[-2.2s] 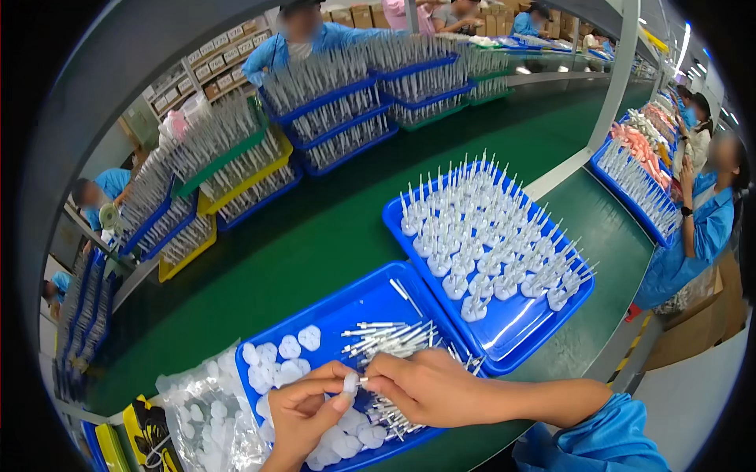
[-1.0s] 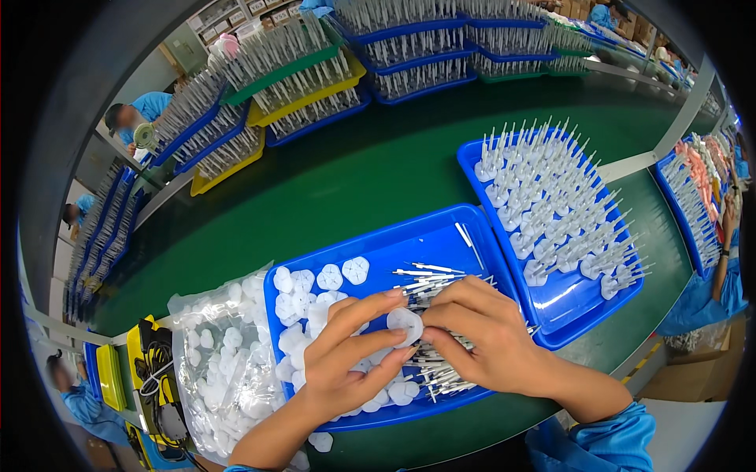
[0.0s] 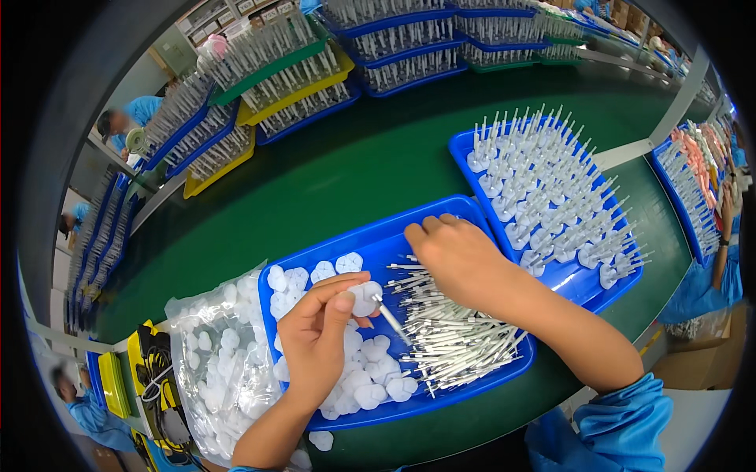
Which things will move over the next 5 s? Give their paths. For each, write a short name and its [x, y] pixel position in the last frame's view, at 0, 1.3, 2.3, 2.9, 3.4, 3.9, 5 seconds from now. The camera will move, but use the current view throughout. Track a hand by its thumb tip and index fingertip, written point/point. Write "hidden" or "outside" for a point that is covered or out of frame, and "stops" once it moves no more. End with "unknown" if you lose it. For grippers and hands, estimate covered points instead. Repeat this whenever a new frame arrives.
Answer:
white plastic disc base: [365, 299] [391, 317] [395, 320] [393, 321] [365, 286] [385, 308] [393, 325]
thin white pin with wire tip: [392, 320] hidden hidden hidden [377, 316] [407, 338] hidden
thin white pin with wire tip: hidden [412, 316] [411, 317] [379, 324] [357, 328] [387, 347] [411, 372]
left hand: [347, 296]/[359, 277] [387, 340]/[382, 315] [394, 343]/[386, 305] [396, 343]/[394, 310] [353, 292]/[358, 274] [362, 313]/[368, 311] [384, 348]/[389, 324]
right hand: [436, 253]/[425, 241] [418, 326]/[429, 313] [416, 327]/[418, 315] [416, 329]/[418, 319] [422, 262]/[417, 255] [425, 318]/[417, 310] [416, 332]/[421, 320]

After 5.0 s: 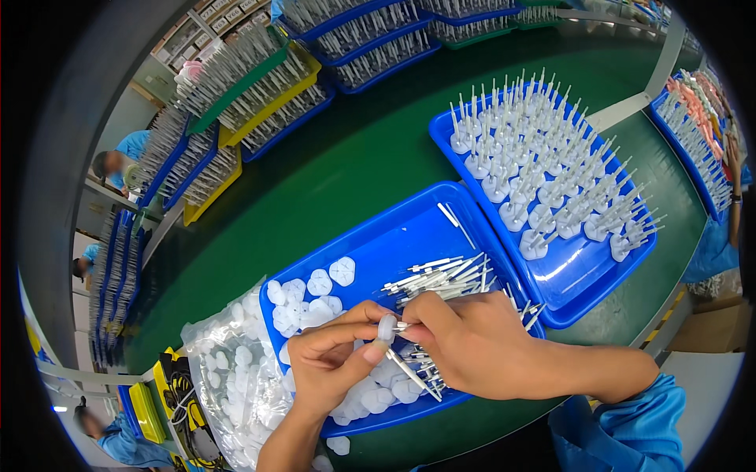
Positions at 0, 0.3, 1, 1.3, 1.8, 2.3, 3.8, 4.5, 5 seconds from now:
white plastic disc base: [386, 329] [382, 327] [385, 335] [397, 344] [601, 255] stops
white plastic disc base: hidden hidden hidden hidden hidden hidden [382, 316] [386, 320] [392, 337]
thin white pin with wire tip: [412, 374] [407, 350] hidden hidden hidden hidden hidden hidden hidden
thin white pin with wire tip: [404, 326] [397, 322] [417, 358] [426, 373] hidden hidden hidden hidden hidden
left hand: [383, 352]/[383, 328] [388, 350]/[377, 322] [396, 356]/[382, 326] [373, 360]/[387, 327] [379, 388]/[373, 350] [380, 364]/[378, 350] [389, 341]/[376, 314] [389, 348]/[380, 318] [388, 358]/[386, 332]
right hand: [414, 333]/[417, 320] [409, 329]/[410, 318] [415, 338]/[409, 328] [438, 367]/[427, 348] [611, 268]/[618, 264] [462, 275]/[449, 259] [417, 334]/[427, 324] [420, 333]/[430, 324] [415, 339]/[423, 333]

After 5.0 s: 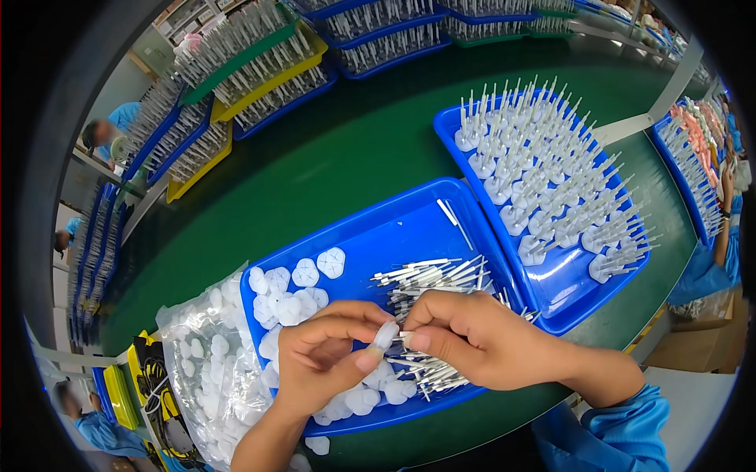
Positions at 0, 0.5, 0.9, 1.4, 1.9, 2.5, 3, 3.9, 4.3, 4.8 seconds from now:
white plastic disc base: [384, 337] [389, 331] [383, 327] [382, 319] [369, 297] [370, 309] [369, 315] [379, 325] [379, 324] [377, 319]
thin white pin with wire tip: [406, 335] [403, 329] [402, 326] [400, 322] [399, 319] [402, 325] [400, 333] hidden hidden hidden
thin white pin with wire tip: hidden hidden hidden hidden [418, 264] [404, 308] [397, 319] [392, 322] [387, 322] [381, 322]
left hand: [377, 359]/[379, 332] [387, 361]/[385, 329] [390, 351]/[379, 325] [382, 338]/[365, 302] [354, 307]/[366, 293] [364, 330]/[360, 310] [369, 340]/[357, 314] [378, 353]/[375, 323] [389, 348]/[375, 314] [383, 337]/[373, 303]
right hand: [410, 341]/[417, 335] [406, 338]/[416, 325] [411, 335]/[407, 320] [414, 314]/[408, 300] [430, 274]/[424, 260] [417, 313]/[419, 309] [408, 322]/[419, 310] [399, 329]/[412, 321] [408, 328]/[405, 315] [407, 320]/[401, 306]

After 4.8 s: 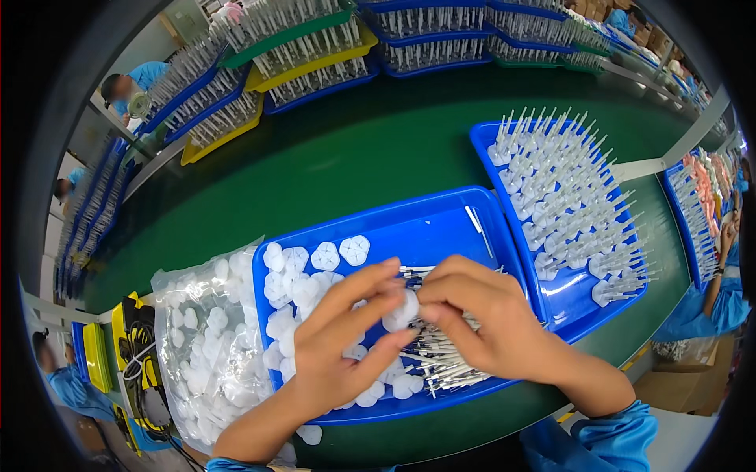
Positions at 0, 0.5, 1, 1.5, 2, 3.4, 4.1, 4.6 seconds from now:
white plastic disc base: [400, 309] [381, 275] [394, 299] [393, 305] [400, 317] [409, 327] [579, 282] [586, 275]
thin white pin with wire tip: hidden [407, 296] [412, 331] hidden hidden hidden hidden hidden
thin white pin with wire tip: [401, 314] [394, 313] [392, 340] [412, 334] [409, 371] hidden hidden hidden
thin white pin with wire tip: hidden hidden [423, 302] [416, 309] [413, 316] hidden hidden hidden
left hand: [402, 329]/[402, 293] [368, 288]/[374, 259] [370, 307]/[377, 296] [387, 334]/[379, 306] [380, 338]/[387, 315] [389, 341]/[403, 319] [335, 297]/[323, 269] [338, 307]/[330, 281]
right hand: [430, 314]/[427, 299] [429, 265]/[429, 253] [440, 313]/[431, 304] [424, 320]/[430, 312] [423, 325]/[434, 316] [427, 336]/[432, 325] [582, 294]/[585, 296] [601, 297]/[605, 298]

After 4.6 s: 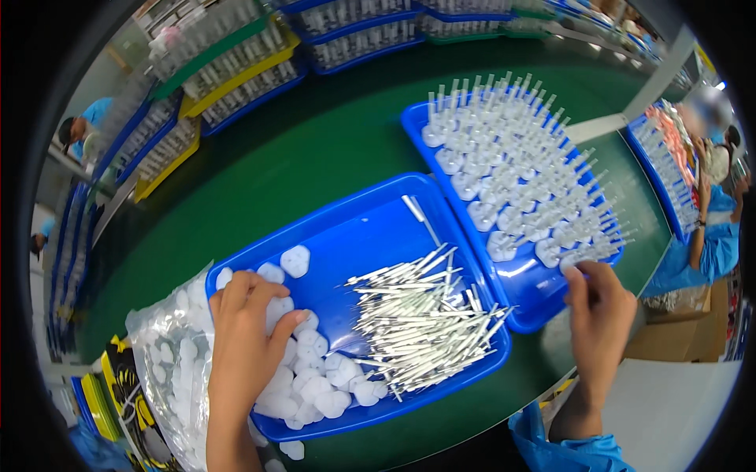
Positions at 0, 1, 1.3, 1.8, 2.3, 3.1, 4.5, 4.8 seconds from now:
white plastic disc base: hidden [334, 306] [338, 308] [340, 314] [340, 321] [349, 330] [345, 324] [345, 324]
thin white pin with wire tip: hidden [387, 276] [375, 312] [370, 311] [363, 316] [366, 327] hidden hidden
left hand: [294, 319]/[281, 295] [308, 317]/[328, 275] [313, 319]/[333, 295] [337, 341]/[331, 309] [343, 351]/[334, 317] [344, 356]/[344, 325] [348, 352]/[332, 324] [351, 351]/[345, 332]
right hand: [572, 271]/[578, 271] [401, 296]/[396, 274] [388, 322]/[387, 304] [382, 321]/[390, 307] [370, 325]/[383, 314] [375, 339]/[387, 325] [377, 337]/[370, 321] [378, 337]/[373, 323]

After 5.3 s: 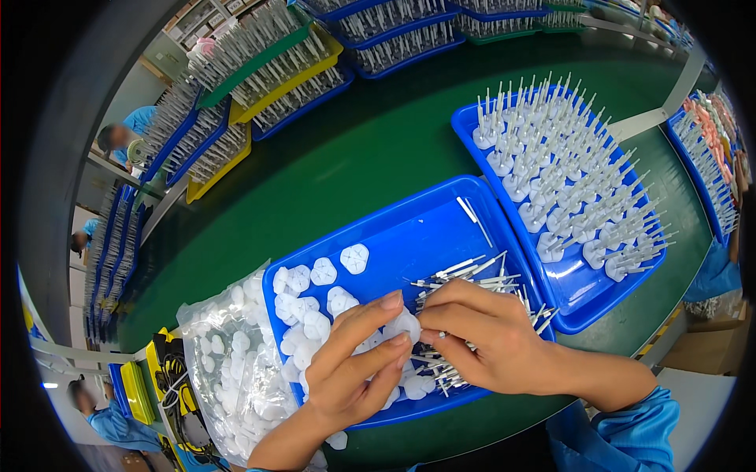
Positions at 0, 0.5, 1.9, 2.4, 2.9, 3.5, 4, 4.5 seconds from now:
left hand: [406, 350]/[405, 335] [402, 349]/[404, 318] [401, 348]/[392, 318] [392, 353]/[395, 327] [405, 347]/[393, 314] [407, 351]/[407, 331] [409, 350]/[405, 329] [407, 350]/[407, 324]
right hand: [430, 337]/[425, 324] [430, 337]/[424, 325] [428, 330]/[440, 319] [426, 335]/[440, 327] [422, 327]/[429, 316] [429, 335]/[430, 325] stops

